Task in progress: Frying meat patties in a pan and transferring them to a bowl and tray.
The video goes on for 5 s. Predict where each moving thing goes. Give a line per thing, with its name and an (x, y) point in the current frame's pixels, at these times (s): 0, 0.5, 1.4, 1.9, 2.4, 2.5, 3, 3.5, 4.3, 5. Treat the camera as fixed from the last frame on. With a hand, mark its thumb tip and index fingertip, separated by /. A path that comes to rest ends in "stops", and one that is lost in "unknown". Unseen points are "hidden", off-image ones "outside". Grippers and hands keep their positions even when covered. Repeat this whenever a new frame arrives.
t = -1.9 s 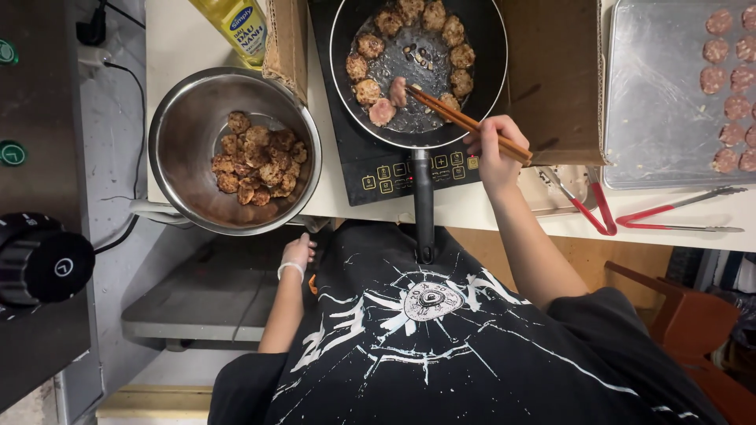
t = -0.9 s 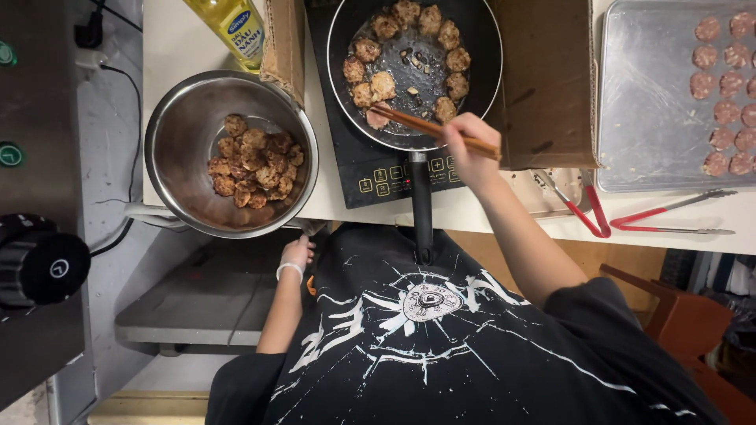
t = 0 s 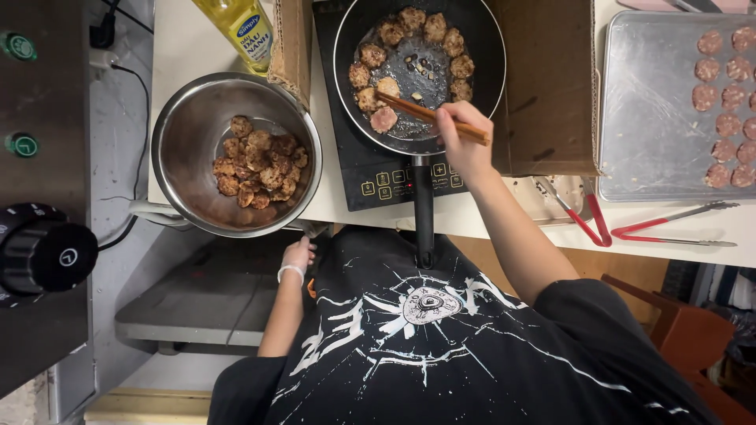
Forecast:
wooden chopsticks: (432, 117) (443, 111) (443, 110) (485, 130) (489, 151) (497, 151) (465, 142) (434, 157) (439, 138) (459, 138)
small meat patty: (387, 89) (399, 80) (403, 113) (421, 129) stops
right hand: (441, 111)/(437, 116) (445, 101)/(445, 108) (446, 103)/(452, 105) (489, 121)/(488, 129) (500, 140)/(499, 150) (506, 141)/(504, 150) (472, 138)/(472, 140) (433, 181)/(430, 169) (453, 136)/(451, 139) (468, 135)/(467, 139)

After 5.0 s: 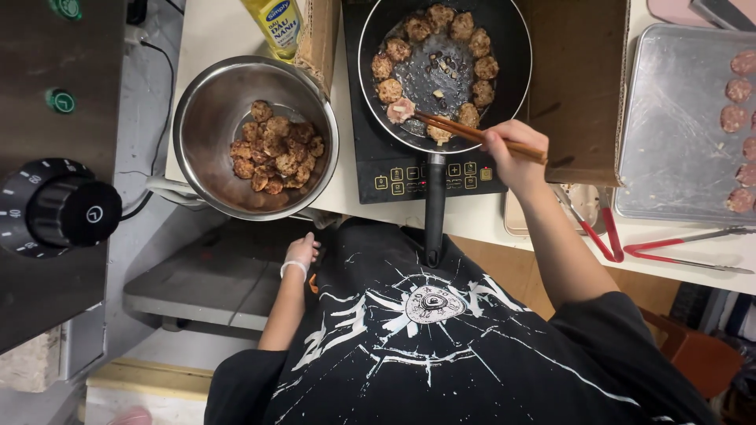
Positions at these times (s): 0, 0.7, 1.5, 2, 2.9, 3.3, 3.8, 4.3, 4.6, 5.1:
wooden chopsticks: (478, 136) (483, 114) (470, 137) (447, 140) (456, 131) (445, 120) (443, 122) (439, 129) (431, 122) (441, 115)
small meat patty: (400, 110) (401, 110) (391, 108) (390, 110) (385, 105) (372, 87) (374, 82) (374, 85) (370, 79) (374, 84)
right hand: (487, 134)/(486, 137) (492, 107)/(488, 111) (467, 143)/(470, 134) (441, 161)/(447, 149) (462, 133)/(462, 133) (459, 118)/(453, 122) (454, 120)/(451, 122) (442, 129)/(442, 129) (433, 124)/(432, 124) (450, 113)/(449, 116)

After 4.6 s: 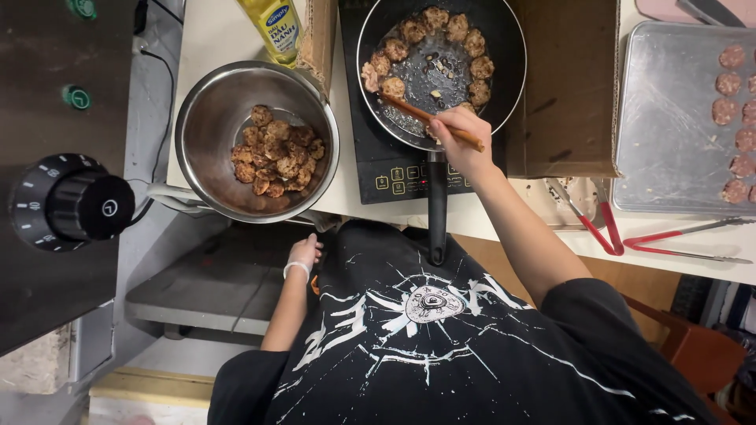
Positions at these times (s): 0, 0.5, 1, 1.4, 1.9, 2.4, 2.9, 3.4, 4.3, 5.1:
wooden chopsticks: (431, 120) (441, 113) (422, 128) (428, 119) (460, 117) (427, 63) (400, 43) (490, 97) (441, 114) (463, 81)
small meat patty: (370, 78) (374, 84) (375, 81) (373, 79) (373, 79) (373, 79) (395, 92) (398, 91) (386, 81) (384, 69)
browned meat patty: (392, 87) (392, 87) (392, 87) (391, 89) (389, 110) (399, 118) stops
right hand: (433, 123)/(431, 122) (450, 111)/(448, 114) (417, 140)/(421, 133) (429, 127)/(433, 123) (460, 115)/(461, 115) (429, 50)/(428, 55) (392, 5)/(398, 13) (498, 86)/(494, 89) (452, 111)/(450, 114) (474, 76)/(471, 79)

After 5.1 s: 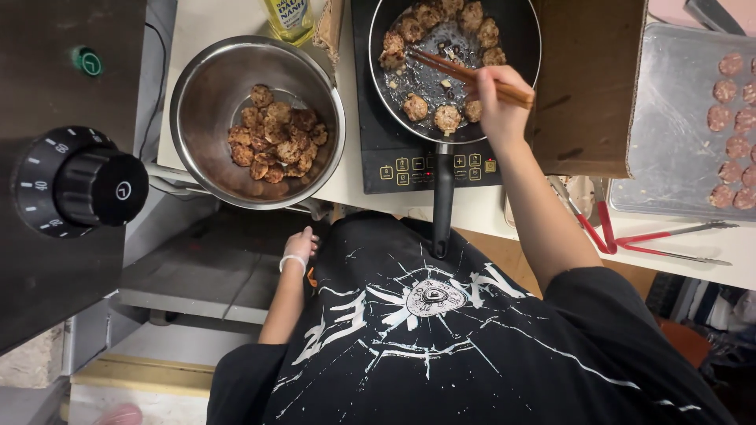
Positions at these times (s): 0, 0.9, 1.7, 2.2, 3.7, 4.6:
wooden chopsticks: (471, 77) (481, 90) (466, 104) (481, 95) (514, 123) (446, 63)
small meat patty: (392, 59) (396, 78) (401, 88) stops
left hand: (310, 227)/(317, 239) (311, 227)/(318, 239) (308, 227)/(316, 239) (308, 226)/(316, 239) (310, 221)/(316, 232) (294, 236)/(302, 248)
right hand: (483, 72)/(479, 75) (495, 83)/(489, 87) (479, 93)/(472, 99) (493, 90)/(485, 94) (533, 115)/(522, 118) (444, 85)/(450, 80)

